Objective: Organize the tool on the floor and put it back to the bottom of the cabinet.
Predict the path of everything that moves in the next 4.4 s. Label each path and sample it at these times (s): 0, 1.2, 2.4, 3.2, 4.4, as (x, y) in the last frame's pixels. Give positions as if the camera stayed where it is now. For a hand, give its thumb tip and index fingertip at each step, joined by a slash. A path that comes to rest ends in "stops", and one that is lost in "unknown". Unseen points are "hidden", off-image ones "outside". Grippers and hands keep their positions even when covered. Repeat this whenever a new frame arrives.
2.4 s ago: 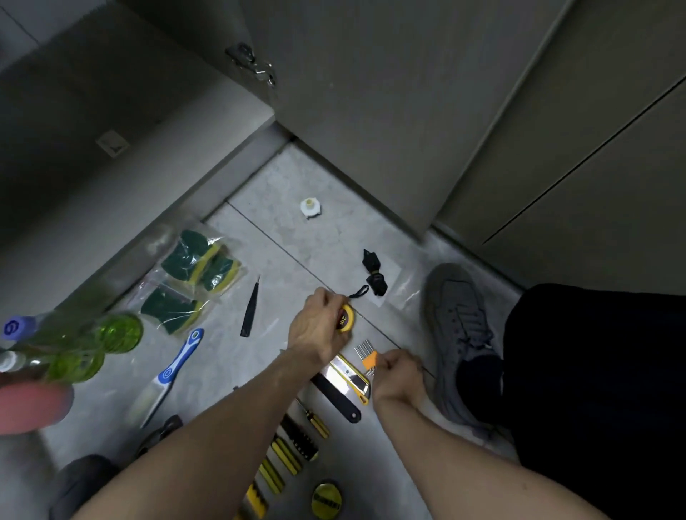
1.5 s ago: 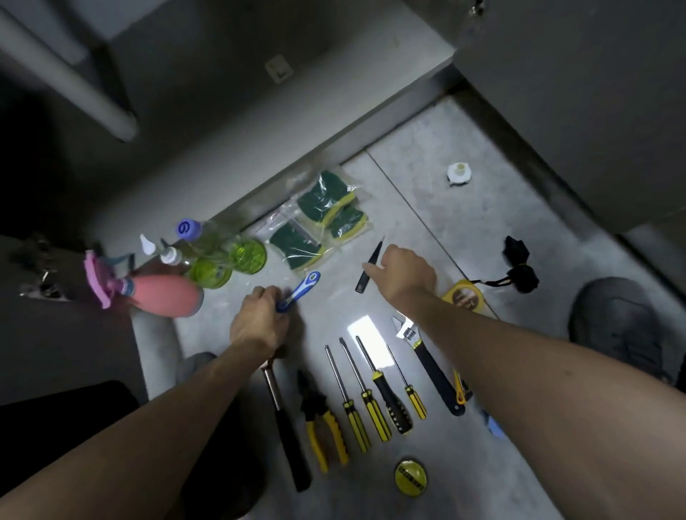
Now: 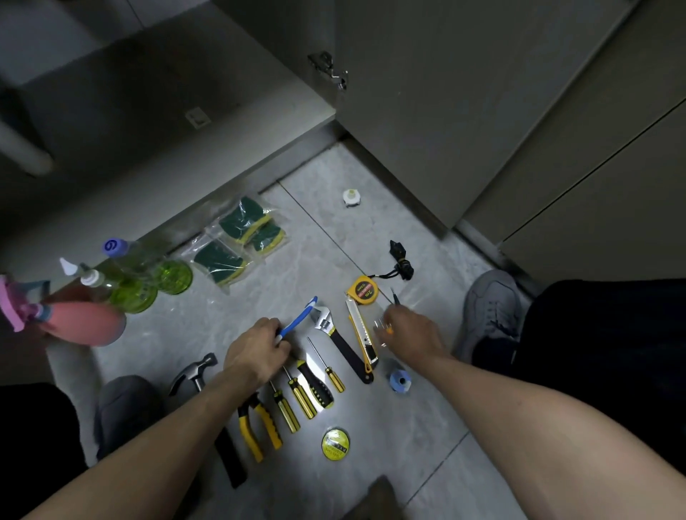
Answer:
black tweezers: (396, 299) (402, 316) stops
blue and white scrub brush: (285, 331) (288, 294) (274, 284) stops
small black bag roll: (401, 261) (367, 234) (321, 252) stops
white valve cartridge: (352, 197) (352, 197) (382, 224) (403, 258) (343, 206)
blue valve cartridge: (400, 381) (400, 381) (404, 375) (383, 364) (312, 216)
left hand: (285, 338)/(281, 335) (292, 301)/(286, 294) (406, 361)/(408, 345) (388, 369)/(388, 351) (305, 241)/(299, 226)
right hand: (378, 324)/(390, 323) (372, 243)/(373, 238) (375, 230)/(380, 220) (397, 266)/(401, 254) (338, 215)/(348, 201)

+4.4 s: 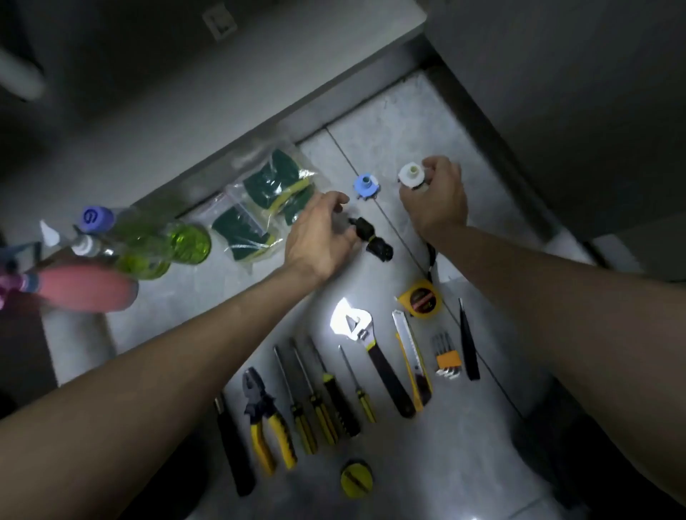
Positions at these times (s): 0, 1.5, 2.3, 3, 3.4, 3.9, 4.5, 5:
black tweezers: (468, 342) (468, 342) (468, 342) (468, 342) (468, 342) (479, 350) (472, 330) (456, 322)
blue and white scrub brush: (305, 273) (305, 273) (306, 270) (329, 251) (337, 248) stops
small black bag roll: (371, 239) (371, 239) (369, 234) (406, 219) (524, 283) (530, 303) (519, 304) (433, 258)
yellow-green electrical tape roll: (357, 479) (496, 320) stops
left hand: (351, 227)/(347, 203) (423, 326)/(426, 297) (289, 296)/(285, 268) (310, 274)/(307, 250) (423, 299)/(433, 285) (466, 331)/(480, 322) (454, 303)/(473, 301) (340, 306)/(348, 295)
right hand: (404, 189)/(421, 169) (485, 328)/(497, 310) (378, 244)/(388, 230) (426, 231)/(420, 221) (531, 296)/(542, 292) (524, 341)/(523, 309) (507, 312)/(519, 291) (448, 276)/(444, 263)

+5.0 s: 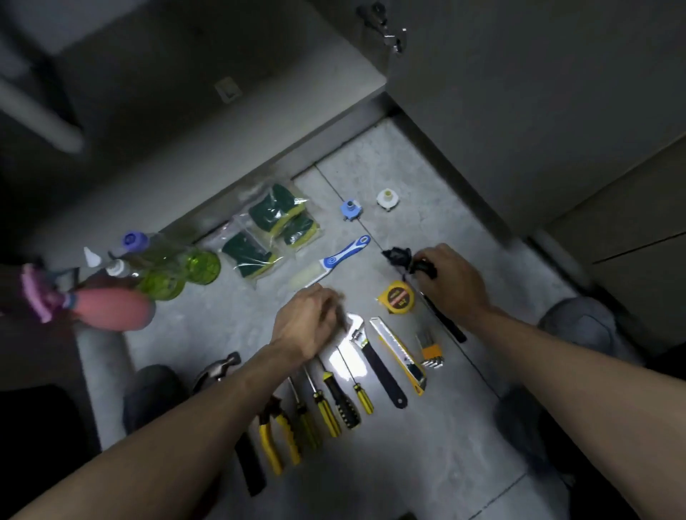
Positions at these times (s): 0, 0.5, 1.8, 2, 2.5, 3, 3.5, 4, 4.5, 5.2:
small black bag roll: (409, 263) (257, 313) stops
pink spray bottle: (102, 307) (102, 307) (102, 307) (124, 306) (136, 306) (128, 308) (77, 243) (106, 169) (176, 121) (217, 87)
pump bottle of green soap: (149, 279) (149, 279) (149, 279) (149, 279) (144, 281) (123, 284) (31, 162) (227, 116) (252, 90) (274, 100)
left hand: (334, 306)/(341, 297) (247, 330)/(239, 307) (139, 304)/(132, 300) (55, 262)/(46, 259) (29, 283)/(25, 259) (32, 270)/(24, 254) outside outside (103, 44)/(95, 49) (201, 37)/(185, 38)
right hand: (423, 276)/(418, 266) (277, 307)/(264, 302) (188, 222)/(178, 209) (105, 233)/(95, 215) (76, 266)/(102, 247) (45, 250)/(74, 251) outside outside outside/(240, 26) (257, 81)/(263, 48)

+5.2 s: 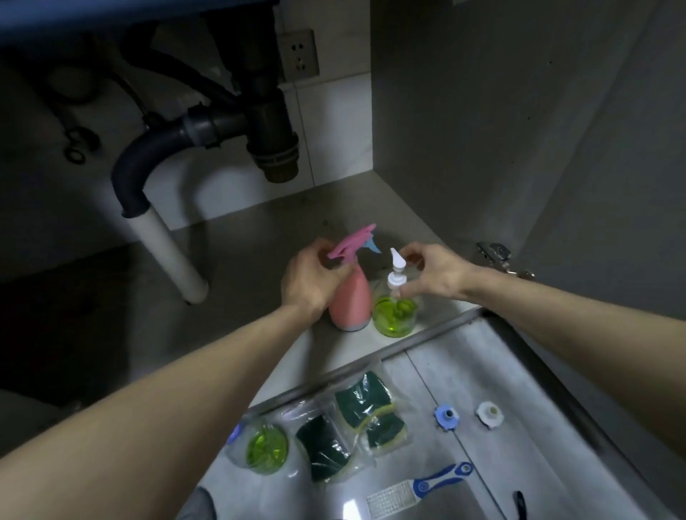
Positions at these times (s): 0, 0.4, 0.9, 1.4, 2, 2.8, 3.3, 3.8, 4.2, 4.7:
pink spray bottle: (350, 292) (351, 286) (398, 228) (410, 220) stops
pump bottle of green soap: (396, 307) (395, 304) (453, 271) (444, 249) stops
clear bottle with blue cap: (255, 443) (255, 443) (255, 443) (255, 443) (255, 443) (290, 416) (440, 285) (466, 261) stops
left hand: (356, 262)/(341, 258) (361, 308)/(344, 271) (401, 246)/(387, 219) (411, 239)/(400, 214) (326, 309)/(319, 301) (277, 375)/(251, 387) (354, 346)/(352, 360) (326, 413)/(323, 424) (335, 435)/(294, 428) (328, 446)/(305, 432)
right hand: (391, 297)/(397, 267) (391, 324)/(398, 277) (434, 279)/(475, 256) (427, 261)/(461, 254) (427, 301)/(437, 293) (312, 455)/(321, 380) (422, 305)/(452, 284) (447, 282)/(483, 277) (374, 383)/(383, 366) (370, 385)/(376, 382)

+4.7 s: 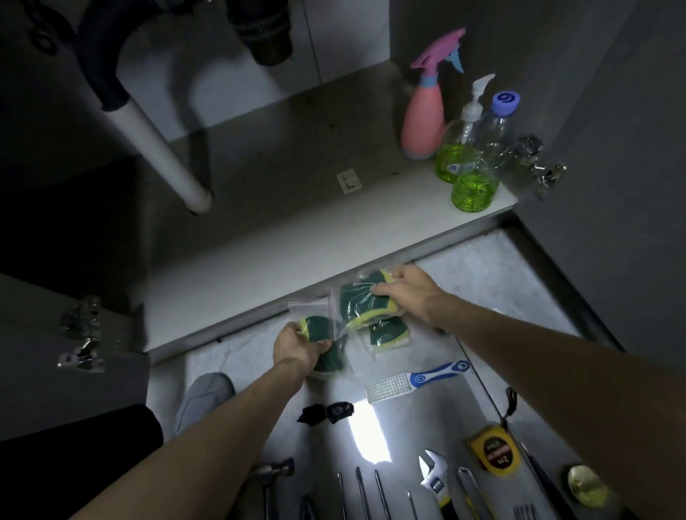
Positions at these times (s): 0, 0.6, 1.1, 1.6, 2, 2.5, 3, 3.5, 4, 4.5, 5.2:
blue and white scrub brush: (417, 380) (417, 380) (417, 380) (417, 380) (417, 380) (417, 380) (417, 380) (415, 379) (387, 337) (354, 218) (374, 211)
bagged green and yellow sponge: (320, 344) (317, 259) (328, 230) (374, 142) (374, 161) (385, 149) (375, 146) stops
bagged green and yellow sponge: (367, 300) (402, 217) (416, 194) (421, 192) (420, 193) (421, 194) (426, 207) stops
bagged green and yellow sponge: (388, 332) (388, 332) (388, 332) (388, 332) (388, 332) (388, 332) (375, 313) (410, 315) (412, 196) (385, 171) (403, 172)
left hand: (331, 342)/(310, 331) (313, 246)/(307, 236) (328, 239)/(321, 225) (379, 163)/(382, 124) (389, 193)/(396, 176) (387, 191)/(397, 175) (339, 287)/(344, 284) (399, 400)/(390, 369) (358, 338)/(365, 325) (321, 222)/(321, 209) (321, 333)/(328, 321)
right hand: (370, 289)/(378, 286) (416, 215)/(456, 206) (419, 220)/(425, 199) (419, 223)/(423, 199) (416, 228)/(420, 202) (418, 232)/(418, 212) (366, 338)/(385, 313) (434, 331)/(428, 315) (436, 210)/(430, 191) (388, 177)/(385, 161) (381, 247)/(387, 212)

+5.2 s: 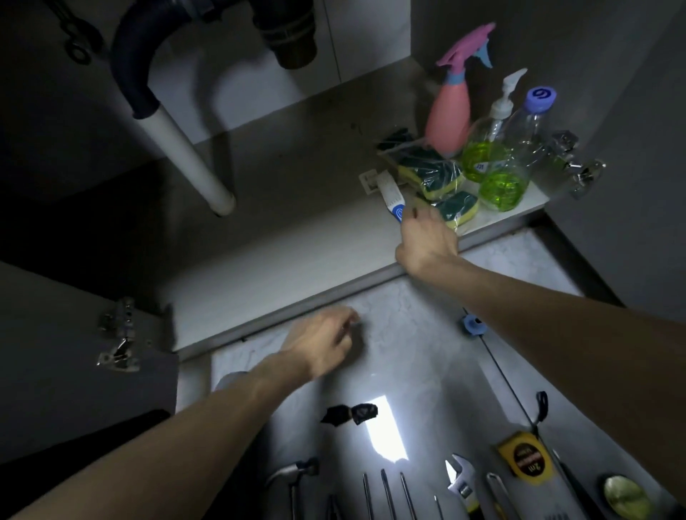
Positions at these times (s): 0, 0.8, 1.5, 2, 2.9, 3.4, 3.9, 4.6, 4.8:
small black bag roll: (350, 414) (377, 347) (389, 219) (384, 209) stops
white valve cartridge: (524, 322) (524, 322) (524, 322) (524, 322) (506, 329) (396, 257) (386, 239) (376, 238) (376, 238)
blue valve cartridge: (475, 324) (475, 324) (474, 322) (512, 355) (442, 335) (337, 236) (364, 199) (358, 211) (358, 211)
left hand: (347, 334)/(353, 323) (377, 355)/(374, 344) (378, 225)/(396, 215) (431, 297)/(446, 283) (439, 345)/(447, 332) (341, 246)/(338, 232) (368, 212)/(366, 196) (311, 333)/(314, 323) (312, 423)/(309, 425)
right hand: (406, 247)/(412, 212) (431, 273)/(427, 276) (483, 330)/(475, 325) (519, 365)/(513, 352) (505, 338)/(500, 323) (387, 267)/(389, 244) (385, 247)/(383, 223) (385, 327)/(390, 313) (376, 437)/(382, 437)

